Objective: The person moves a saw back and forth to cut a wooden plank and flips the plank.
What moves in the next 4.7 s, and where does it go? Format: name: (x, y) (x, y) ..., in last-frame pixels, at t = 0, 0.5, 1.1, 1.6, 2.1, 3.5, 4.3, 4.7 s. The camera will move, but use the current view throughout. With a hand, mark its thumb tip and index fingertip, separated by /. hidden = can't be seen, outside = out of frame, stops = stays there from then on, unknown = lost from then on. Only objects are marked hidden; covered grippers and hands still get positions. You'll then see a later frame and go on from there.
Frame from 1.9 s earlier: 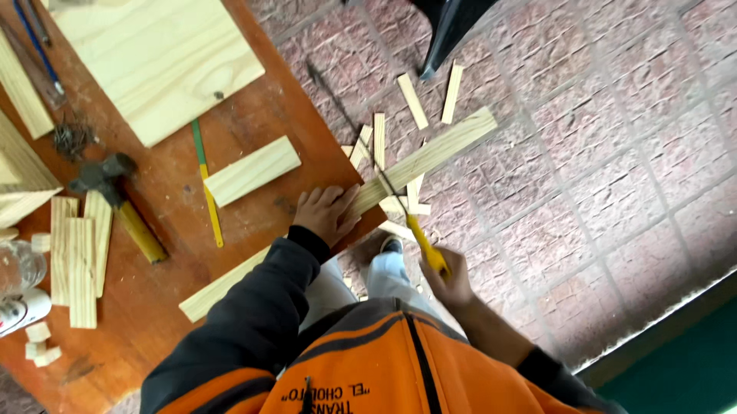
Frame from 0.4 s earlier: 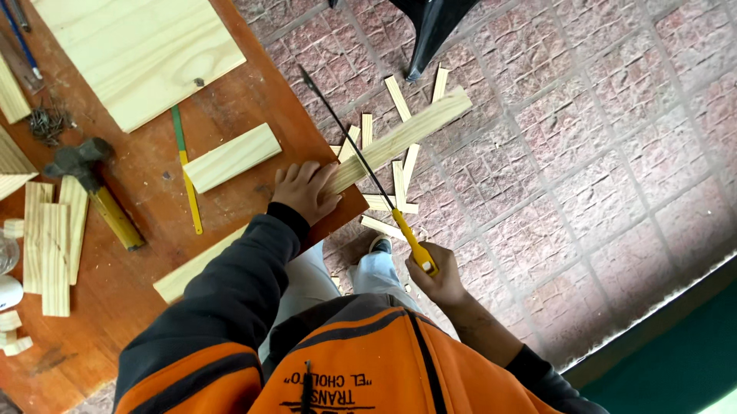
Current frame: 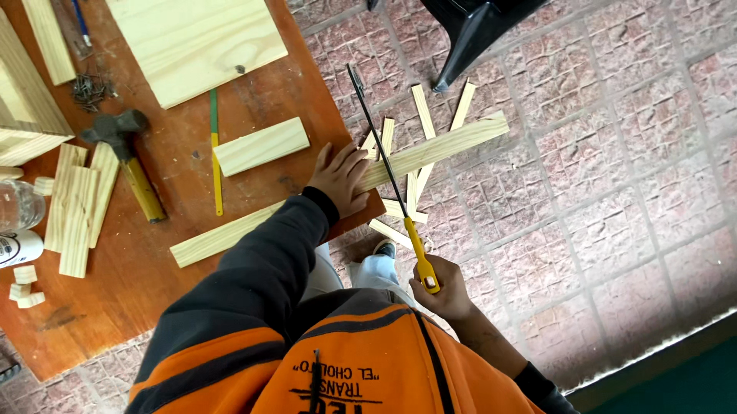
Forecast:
yellow-handled hacksaw: (398, 195) (409, 187) (384, 128) (405, 140) (399, 141) (410, 149) (396, 129) (397, 121)
long wooden plank: (368, 177) (373, 172) (372, 169) (374, 171) (374, 171) (374, 171) (378, 169) (378, 165)
left hand: (366, 195)/(367, 161) (374, 188)/(367, 163) stops
right hand: (410, 278)/(416, 281) (426, 268)/(427, 277) (407, 207)/(411, 215) (417, 221)/(420, 235) (414, 223)/(419, 236) (425, 226)/(427, 240) (412, 211)/(416, 221) (412, 203)/(415, 214)

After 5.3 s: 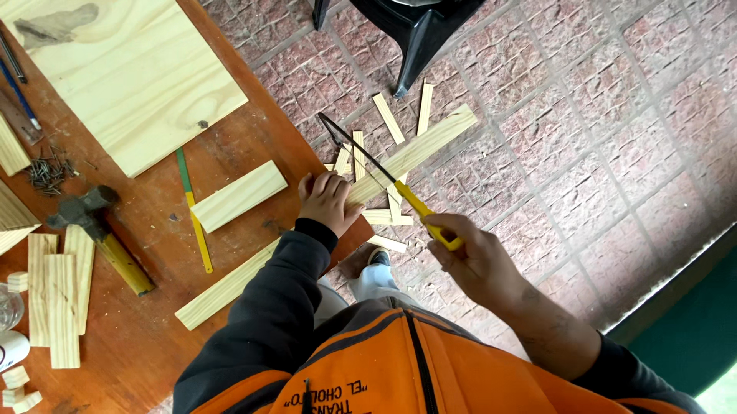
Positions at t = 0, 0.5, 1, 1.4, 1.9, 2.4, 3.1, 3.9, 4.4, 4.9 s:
yellow-handled hacksaw: (389, 176) (346, 124) (362, 139) (382, 175) (393, 161) (415, 179) (354, 126) (357, 145) (360, 144) (371, 151)
right hand: (430, 244)/(429, 217) (367, 161)/(367, 141) (393, 189)/(389, 166) (413, 236)/(411, 211) (419, 197)/(415, 176) (455, 236)/(442, 211) (377, 173)/(369, 148) (337, 120)/(338, 113) (348, 128)/(346, 117) (356, 132)/(354, 122)

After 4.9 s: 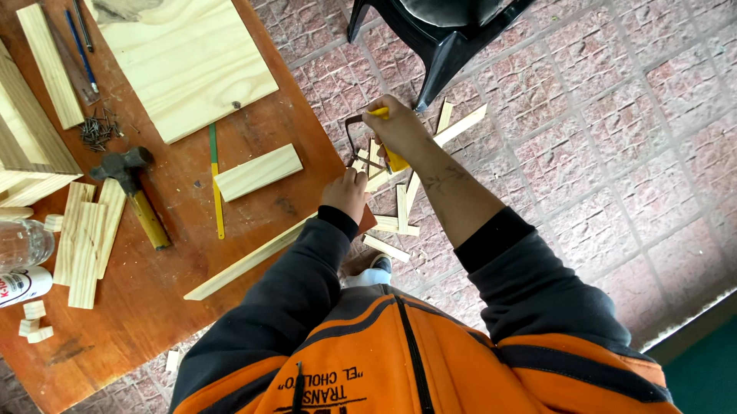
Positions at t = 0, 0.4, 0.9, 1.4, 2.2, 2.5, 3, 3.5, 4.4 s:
yellow-handled hacksaw: (380, 138) (378, 139) (361, 146) (374, 142) (405, 189) (399, 187) (376, 190) (393, 229) (374, 196)
long wooden plank: (371, 184) (372, 188) (370, 186) (370, 201) (369, 197) (367, 196) (363, 195) stops
left hand: (368, 196)/(360, 181) (368, 197)/(361, 183) (365, 193)/(352, 188) (370, 213)/(360, 186) (372, 208)/(360, 188) (367, 212)/(358, 187) (358, 210)/(356, 183) (366, 204)/(356, 183) (365, 201)/(356, 183)
right hand: (368, 119)/(368, 111) (363, 109)/(367, 108) (339, 125)/(343, 118) (386, 196)/(388, 171) (414, 257)/(424, 230) (417, 252)/(422, 221) (402, 257)/(404, 227) (419, 288)/(419, 259) (394, 261)/(395, 243)

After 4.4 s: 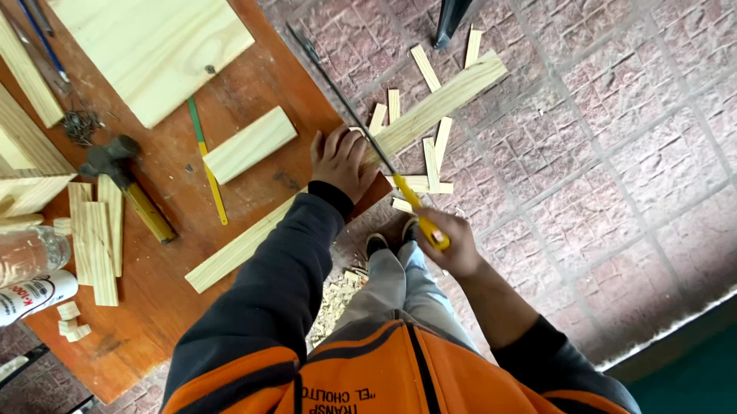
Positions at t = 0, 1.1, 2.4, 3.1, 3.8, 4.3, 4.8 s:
yellow-handled hacksaw: (382, 156) (370, 117) (384, 134) (386, 142) (407, 155) (393, 138) (386, 129)
long wooden plank: (375, 151) (373, 151) (373, 150) (375, 152) (375, 149) (370, 157) (343, 182)
left hand: (376, 164)/(363, 143) (376, 163)/(365, 141) (376, 164)/(366, 141) (375, 164)/(365, 139) (378, 161)/(365, 138) (370, 163)/(361, 139) (323, 208)/(313, 184)
right hand: (415, 232)/(413, 211) (405, 194)/(400, 172) (418, 209)/(412, 187) (425, 214)/(421, 193) (438, 231)/(437, 212) (421, 214)/(419, 193) (420, 202)/(416, 177)

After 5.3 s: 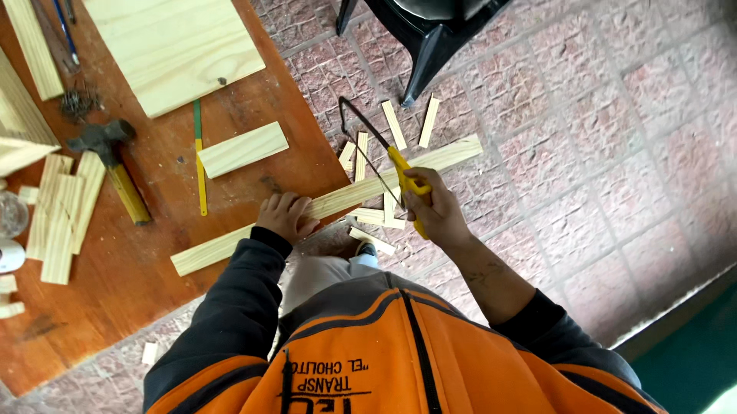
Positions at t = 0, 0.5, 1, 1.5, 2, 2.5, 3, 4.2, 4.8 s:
yellow-handled hacksaw: (390, 151) (360, 127) (350, 114) (349, 108) (341, 102) (341, 107) (361, 124) (390, 161) (377, 141)
long wooden plank: (329, 204) (318, 194) (329, 186) (334, 181) (342, 176) stops
left hand: (317, 220)/(309, 199) (307, 212)/(291, 195) (325, 197)/(315, 177) (335, 194)/(329, 159) (334, 195)/(341, 169) stops
right hand: (407, 192)/(404, 175) (385, 160)/(378, 146) (369, 139)/(362, 127) (366, 134)/(358, 120) (351, 134)/(345, 119) (337, 114)/(339, 108) (385, 179)/(382, 150) (425, 224)/(421, 196) (403, 192)/(395, 170)

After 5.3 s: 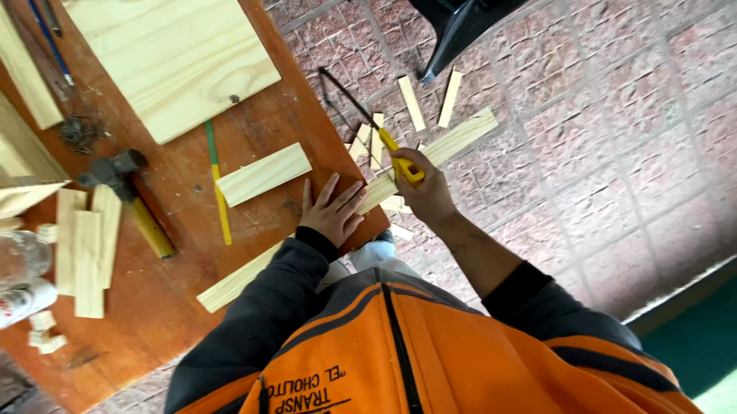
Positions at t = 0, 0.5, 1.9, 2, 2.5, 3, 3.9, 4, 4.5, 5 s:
yellow-handled hacksaw: (377, 128) (383, 142) (389, 158) (403, 175) (417, 192) (387, 169) (409, 202) (410, 209) (405, 200) (394, 203)
left hand: (363, 218)/(368, 191) (362, 218)/(368, 192) (378, 209)/(369, 182) (377, 208)/(369, 182) (376, 208)/(368, 183) (374, 208)/(370, 179) (378, 202)/(365, 180) (377, 203)/(364, 182) stops
right hand: (405, 179)/(397, 157) (404, 207)/(408, 179) (412, 218)/(418, 214) (431, 241)/(433, 234) (446, 253)/(446, 255) (422, 231)/(425, 231) (436, 272)/(438, 272) (435, 274)/(437, 273) (433, 270)/(434, 261) (425, 279)/(428, 266)

